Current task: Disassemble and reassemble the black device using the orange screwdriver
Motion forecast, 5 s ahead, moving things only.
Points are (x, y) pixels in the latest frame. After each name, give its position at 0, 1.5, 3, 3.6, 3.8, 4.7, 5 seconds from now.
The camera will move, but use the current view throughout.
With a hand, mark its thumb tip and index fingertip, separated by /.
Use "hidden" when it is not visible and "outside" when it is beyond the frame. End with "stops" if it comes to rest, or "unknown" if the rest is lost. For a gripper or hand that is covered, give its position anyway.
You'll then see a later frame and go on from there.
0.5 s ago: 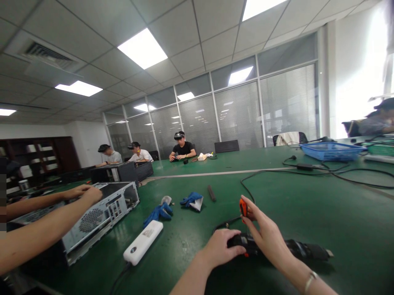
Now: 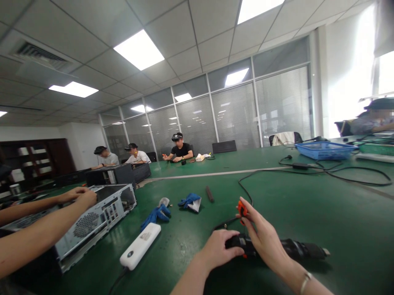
orange-handled screwdriver: (243, 214) (243, 215) (236, 222) (226, 222) (227, 216) (227, 220) (228, 220)
black plastic housing cover: (252, 242) (250, 242) (274, 244) (268, 242) (269, 239) (268, 241) (268, 242)
left hand: (246, 255)/(244, 238) (246, 253)/(244, 236) (251, 260)/(243, 242) (245, 252)/(246, 241) (248, 256)/(243, 245) stops
right hand: (246, 218)/(242, 199) (244, 218)/(240, 198) (239, 228)/(234, 210) (227, 225)/(221, 207) (228, 219)/(222, 203) (232, 226)/(222, 205) (232, 225)/(224, 204)

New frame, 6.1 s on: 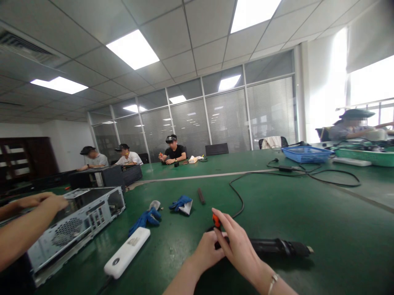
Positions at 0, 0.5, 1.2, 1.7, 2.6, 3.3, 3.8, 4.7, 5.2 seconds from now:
orange-handled screwdriver: (217, 224) (219, 224) (216, 223) (217, 224) (221, 219) (246, 228) (241, 232) (241, 226) (242, 226)
black plastic housing cover: (255, 243) (257, 243) (255, 241) (255, 243) (260, 241) (250, 244) (249, 242) (246, 243) (250, 242)
left hand: (228, 248)/(232, 246) (230, 247)/(234, 247) (228, 247)/(232, 246) (227, 246)/(232, 245) (234, 247)/(232, 244) (235, 249)/(234, 236) stops
right hand: (220, 228)/(213, 209) (220, 228)/(213, 210) (219, 228)/(210, 211) (220, 228)/(212, 209) (223, 222)/(216, 203) (247, 233)/(244, 213) (241, 236)/(235, 219) (246, 233)/(241, 212) (243, 233)/(238, 213)

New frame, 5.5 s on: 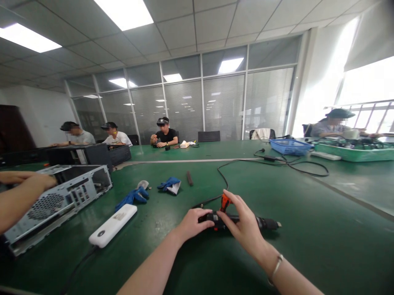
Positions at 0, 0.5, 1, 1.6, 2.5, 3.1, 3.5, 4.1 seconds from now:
orange-handled screwdriver: (224, 205) (233, 196) (215, 187) (216, 192) (218, 194) (220, 194) (220, 194) (224, 261)
black corded electric driver: (238, 221) (236, 221) (230, 216) (233, 219) (238, 223) stops
black plastic housing cover: (231, 218) (226, 218) (219, 213) (219, 216) (222, 219) (223, 217) (223, 218) (228, 219)
right hand: (224, 211)/(224, 192) (233, 199)/(241, 182) (218, 191)/(213, 175) (217, 196)/(214, 178) (219, 197)/(218, 181) (220, 198)/(218, 182) (220, 198)/(219, 182) (225, 270)/(206, 252)

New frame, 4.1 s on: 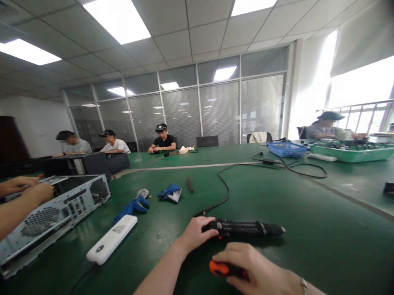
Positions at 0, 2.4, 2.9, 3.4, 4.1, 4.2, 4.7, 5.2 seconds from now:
black corded electric driver: (242, 229) hidden hidden (368, 216) (375, 224) stops
black plastic housing cover: (233, 225) hidden hidden (350, 208) (321, 207) (323, 209) (263, 204) (228, 233)
left hand: (219, 232)/(219, 220) (213, 228)/(215, 226) (213, 228)/(215, 226) (212, 225)/(215, 225) (212, 225)/(215, 224) (212, 226)/(215, 225) (212, 225)/(213, 216) (214, 242)/(213, 218)

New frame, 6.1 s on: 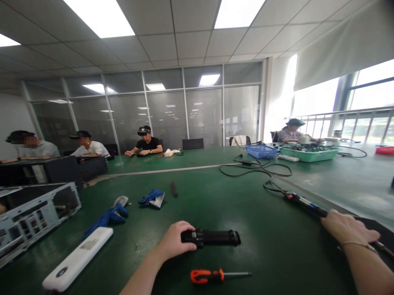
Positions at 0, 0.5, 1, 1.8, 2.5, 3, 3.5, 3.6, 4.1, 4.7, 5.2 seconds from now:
black corded electric driver: (325, 215) (316, 210) (268, 205) (220, 219) (217, 221) (217, 220) (216, 219) (216, 220) (216, 220) (215, 221) (216, 224)
black plastic housing cover: (211, 238) (211, 238) (212, 239) (212, 241) (209, 220) (209, 217) (207, 217) (207, 218) (208, 218) (208, 220) (208, 223)
left hand: (196, 249)/(197, 234) (197, 252)/(197, 235) (198, 253)/(197, 235) (198, 258)/(198, 236) (195, 234)/(195, 217) (191, 225)/(195, 215) (190, 225)/(194, 215) (190, 227)/(194, 215) (192, 228)/(195, 216) (191, 231)/(194, 215) (193, 234)/(196, 218)
right hand: (323, 215)/(330, 221) (311, 209)/(315, 214) (269, 205)/(269, 200) (220, 222)/(215, 213) (225, 224)/(220, 210) (222, 222)/(217, 211) (223, 222)/(218, 212) (223, 223)/(218, 213) (223, 224)/(218, 214) (223, 225)/(218, 215) (225, 228)/(219, 217)

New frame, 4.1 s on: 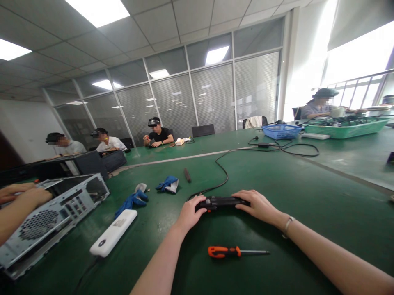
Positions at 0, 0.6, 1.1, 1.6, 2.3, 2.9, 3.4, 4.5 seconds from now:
orange-handled screwdriver: (236, 252) (236, 252) (236, 252) (228, 252) (217, 190) (209, 194) (211, 195) (213, 199)
left hand: (206, 210)/(209, 199) (205, 212)/(207, 198) (208, 215)/(209, 201) stops
right hand: (237, 205)/(232, 197) (237, 207)/(232, 198) (239, 210)/(233, 199) (220, 254)/(215, 238) (217, 194)/(212, 176) (209, 196)/(199, 184) (213, 203)/(206, 187) (214, 204)/(208, 189)

